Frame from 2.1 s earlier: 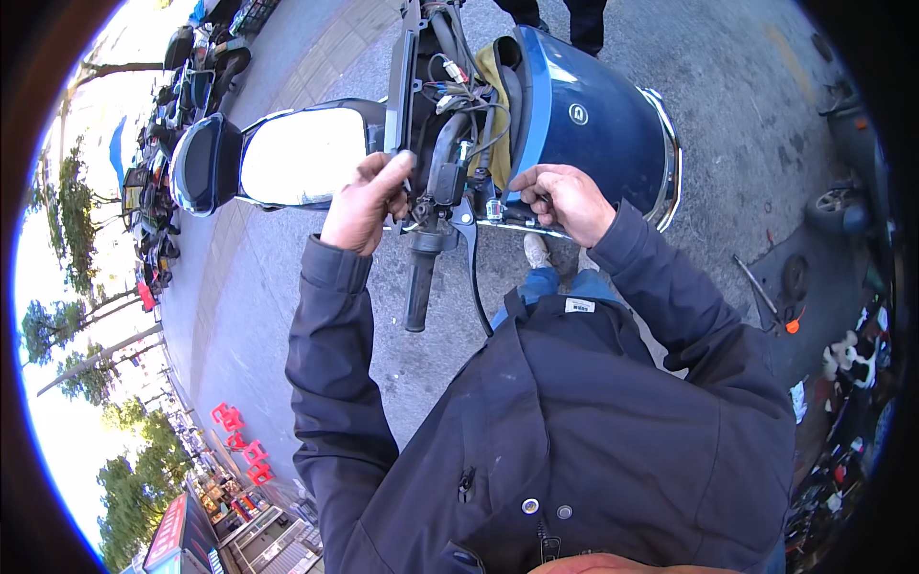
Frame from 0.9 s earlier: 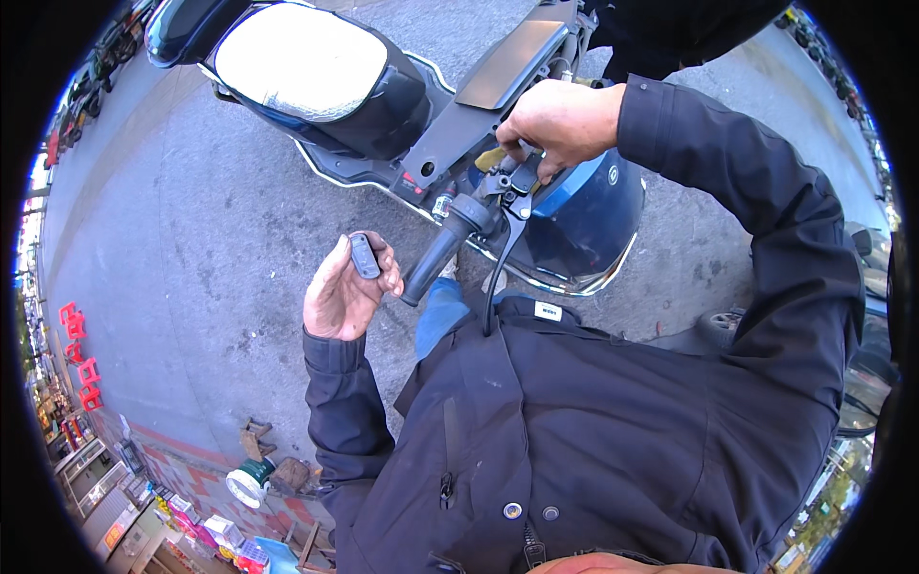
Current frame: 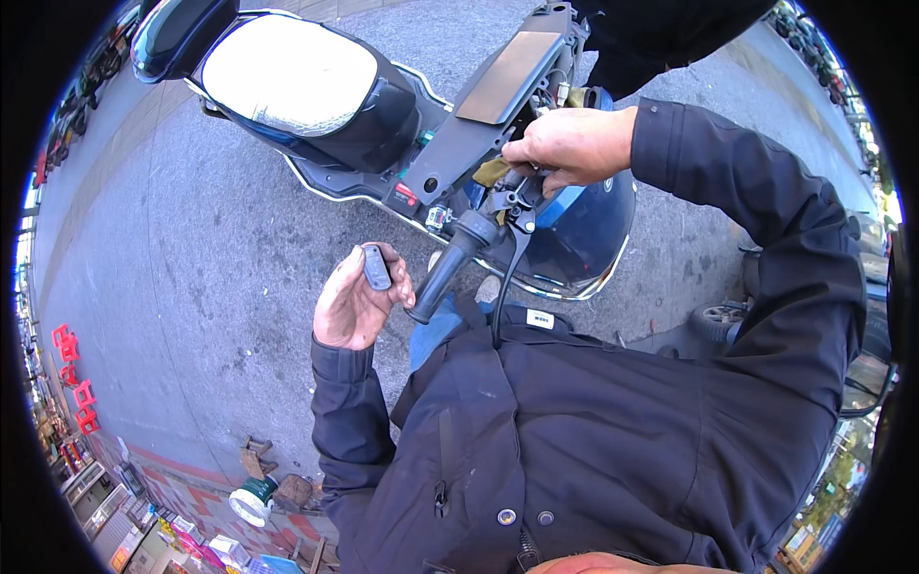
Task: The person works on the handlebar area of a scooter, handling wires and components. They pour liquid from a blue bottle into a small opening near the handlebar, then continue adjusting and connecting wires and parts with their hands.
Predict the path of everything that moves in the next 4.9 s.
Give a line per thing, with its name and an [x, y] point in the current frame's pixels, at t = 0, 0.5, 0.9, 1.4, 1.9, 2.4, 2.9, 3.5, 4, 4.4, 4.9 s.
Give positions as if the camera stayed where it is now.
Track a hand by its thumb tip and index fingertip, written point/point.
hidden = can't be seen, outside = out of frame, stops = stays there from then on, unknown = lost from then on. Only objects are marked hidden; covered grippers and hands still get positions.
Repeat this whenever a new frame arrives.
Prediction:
small rectangular brake reservoir lid: [376, 267] [398, 253] [435, 246] [458, 258] [443, 258] [382, 307] [365, 352] [327, 309] [315, 231] [350, 200] [451, 175]
black rubber reservoir gasket: hidden [536, 189] [527, 185] [508, 259] [449, 263] [375, 312] [364, 356] [325, 311] [312, 228] [349, 197] [451, 174]
left hand: [351, 252]/[389, 252] [356, 222]/[419, 235] [397, 205]/[461, 229] [411, 214]/[487, 233] [432, 200]/[482, 253] [384, 250]/[403, 317] [362, 317]/[393, 358] [332, 307]/[359, 302] [324, 229]/[338, 237] [358, 204]/[361, 209] [451, 182]/[449, 180]
right hand: [552, 189]/[532, 170] [554, 189]/[544, 177] [544, 194]/[529, 180] [531, 265]/[517, 251] [478, 293]/[453, 272] [403, 353]/[381, 323] [381, 360]/[399, 339] [416, 374]/[416, 357] [365, 246]/[365, 239] [384, 219]/[382, 209] [454, 191]/[457, 190]

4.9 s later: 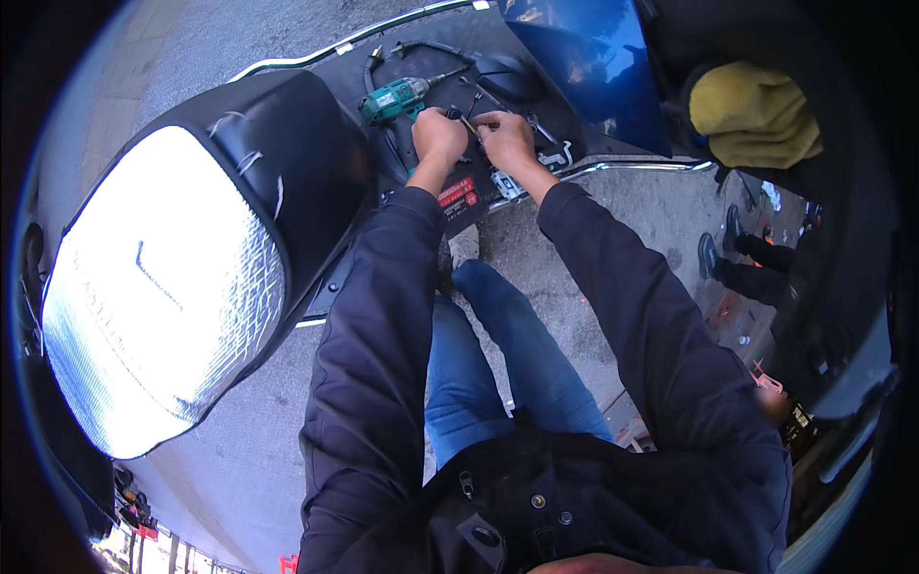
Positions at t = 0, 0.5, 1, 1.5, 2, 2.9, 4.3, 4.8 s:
left hand: [462, 121]/[451, 121] [459, 124]/[440, 114] [516, 285]/[525, 270] [341, 366]/[350, 390] [440, 401]/[451, 401] [572, 375]/[580, 384] [636, 357]/[636, 364] [649, 369]/[643, 375]
right hand: [477, 127]/[475, 121] [458, 129]/[452, 115] [499, 268]/[491, 274] [588, 380]/[580, 369] [741, 308]/[732, 297] unknown

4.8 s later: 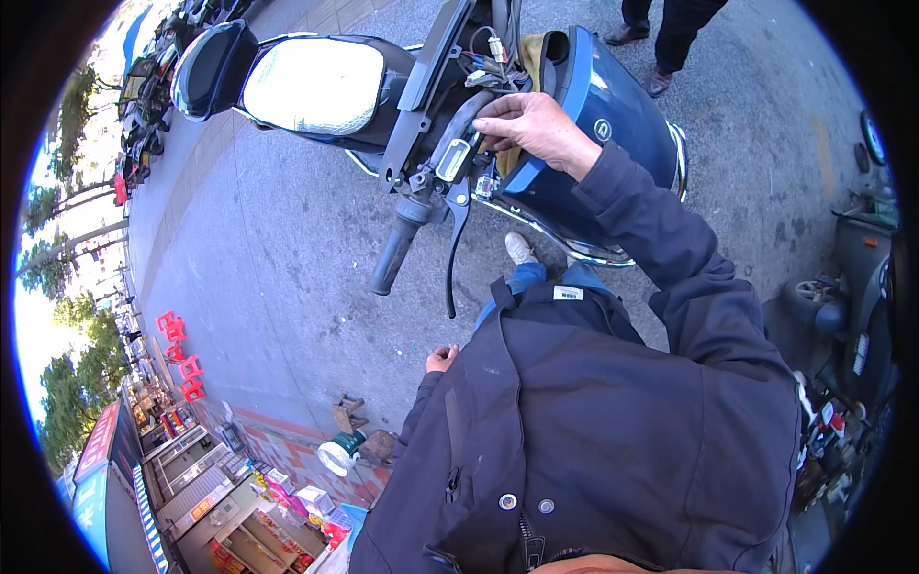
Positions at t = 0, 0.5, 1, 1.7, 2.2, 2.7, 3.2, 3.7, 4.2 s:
small silver bolt: hidden hidden [478, 286] [503, 235] [480, 288] [494, 150] hidden hidden hidden
left hand: [453, 344]/[451, 353] [455, 342]/[453, 351] [454, 335]/[456, 348] [478, 347]/[477, 360] [473, 346]/[471, 358] [466, 278]/[463, 286] [358, 264]/[367, 270] [502, 187]/[509, 188] [506, 166]/[504, 159]
right hand: [474, 126]/[480, 122] [513, 150]/[514, 150] [480, 292]/[474, 284] [512, 243]/[503, 216] [487, 297]/[475, 290] [503, 160]/[494, 140] [518, 167]/[504, 146] [522, 134]/[507, 121] [538, 117]/[529, 102]

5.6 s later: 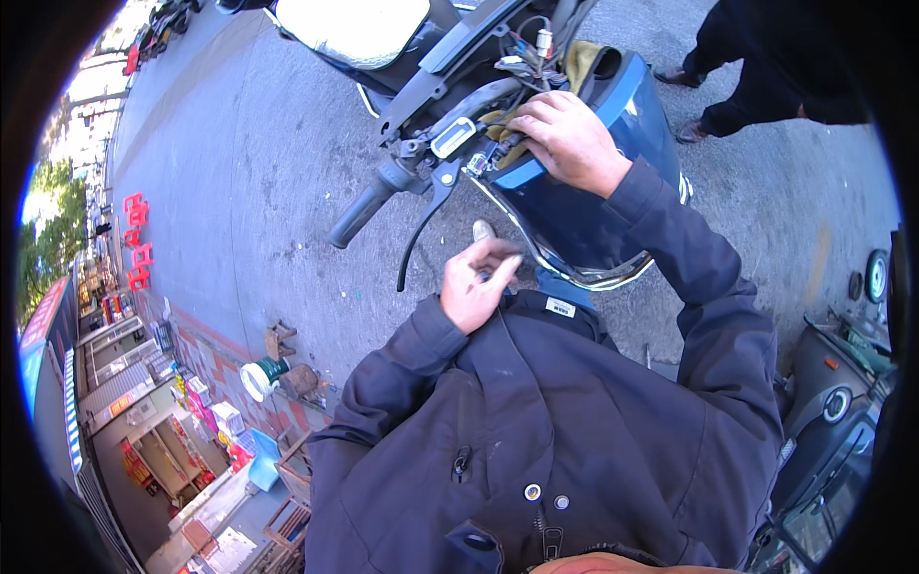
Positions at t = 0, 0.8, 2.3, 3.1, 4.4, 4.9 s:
blue plastic brake fluid bottle: hidden hidden [411, 418] [421, 407] [258, 210] [281, 137]
left hand: [513, 260]/[514, 251] [375, 339]/[378, 342] [345, 151]/[340, 145] [264, 239]/[255, 235] [286, 227]/[291, 189] [298, 161]/[300, 120]
right hand: [531, 142]/[513, 124] [564, 359]/[576, 365] [360, 377]/[355, 377] [416, 401]/[412, 406] [272, 231]/[274, 215] [281, 148]/[286, 122]

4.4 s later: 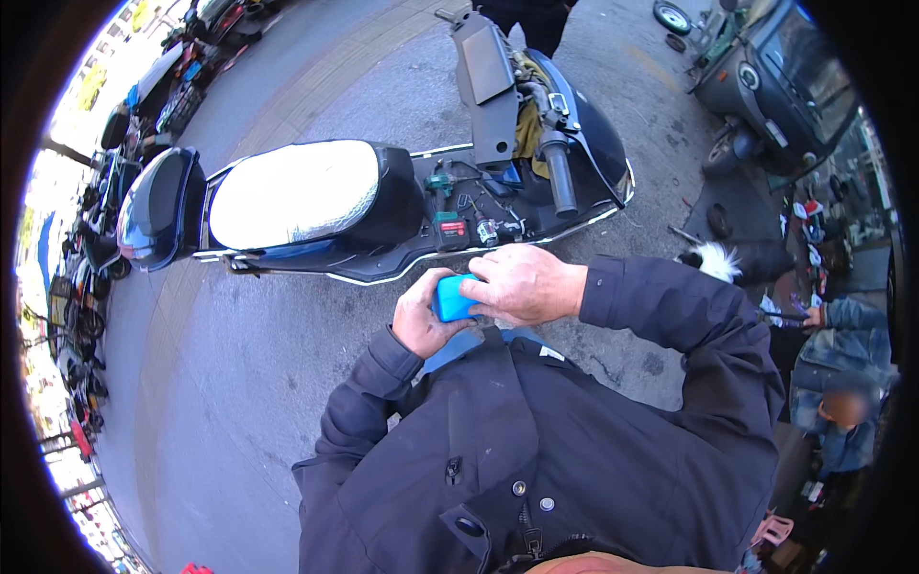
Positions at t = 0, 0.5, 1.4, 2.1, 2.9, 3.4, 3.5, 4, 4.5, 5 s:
blue plastic brake fluid bottle: [457, 297] [405, 233] [323, 207] [300, 254] [504, 146] [638, 170] [638, 160] [604, 131] [603, 135] [608, 144]
left hand: [473, 322]/[455, 273] [427, 261]/[398, 224] [346, 227]/[322, 204] [326, 265]/[299, 256] [511, 150]/[477, 110] [671, 156]/[625, 139] [669, 150]/[625, 137] [522, 107]/[527, 96] [540, 98]/[556, 89] [543, 107]/[560, 101]
right hand: [480, 315]/[474, 291] [423, 231]/[410, 205] [332, 199]/[322, 188] [356, 181]/[352, 166] [456, 202]/[546, 141] [615, 189]/[678, 133] [624, 183]/[671, 120] [616, 157]/[612, 97] [616, 154]/[602, 97] [623, 156]/[602, 102]

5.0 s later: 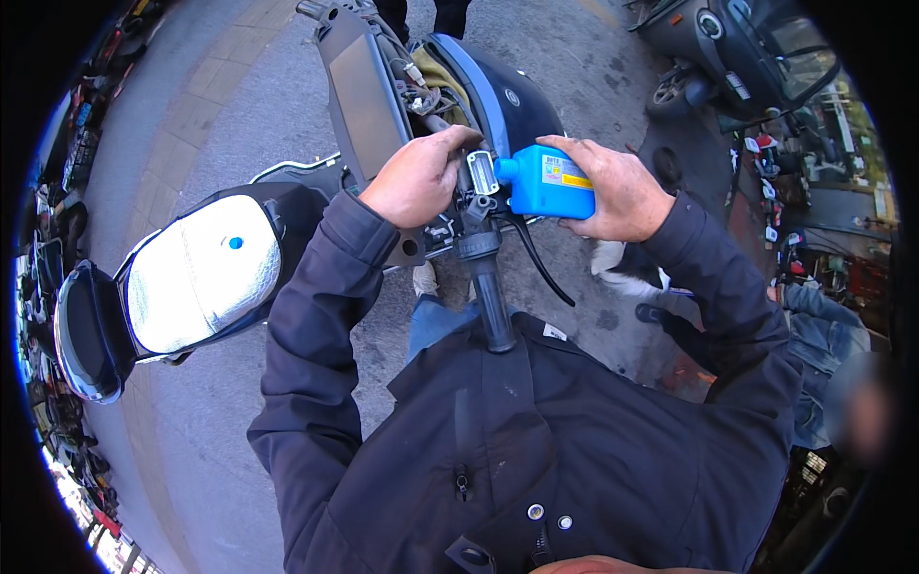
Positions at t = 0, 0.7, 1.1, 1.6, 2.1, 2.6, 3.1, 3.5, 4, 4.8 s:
blue plastic brake fluid bottle: [550, 182] [550, 181] [550, 180] [550, 181] [549, 183] [549, 184] [549, 185] [549, 185] [545, 191] [592, 257]
left hand: [456, 156]/[480, 138] [457, 160]/[479, 139] [455, 159]/[478, 138] [453, 158]/[480, 138] [455, 154]/[478, 134] [456, 158]/[480, 139] [455, 156]/[479, 139] [455, 157]/[479, 139] [452, 154]/[476, 139] [437, 150]/[459, 135]

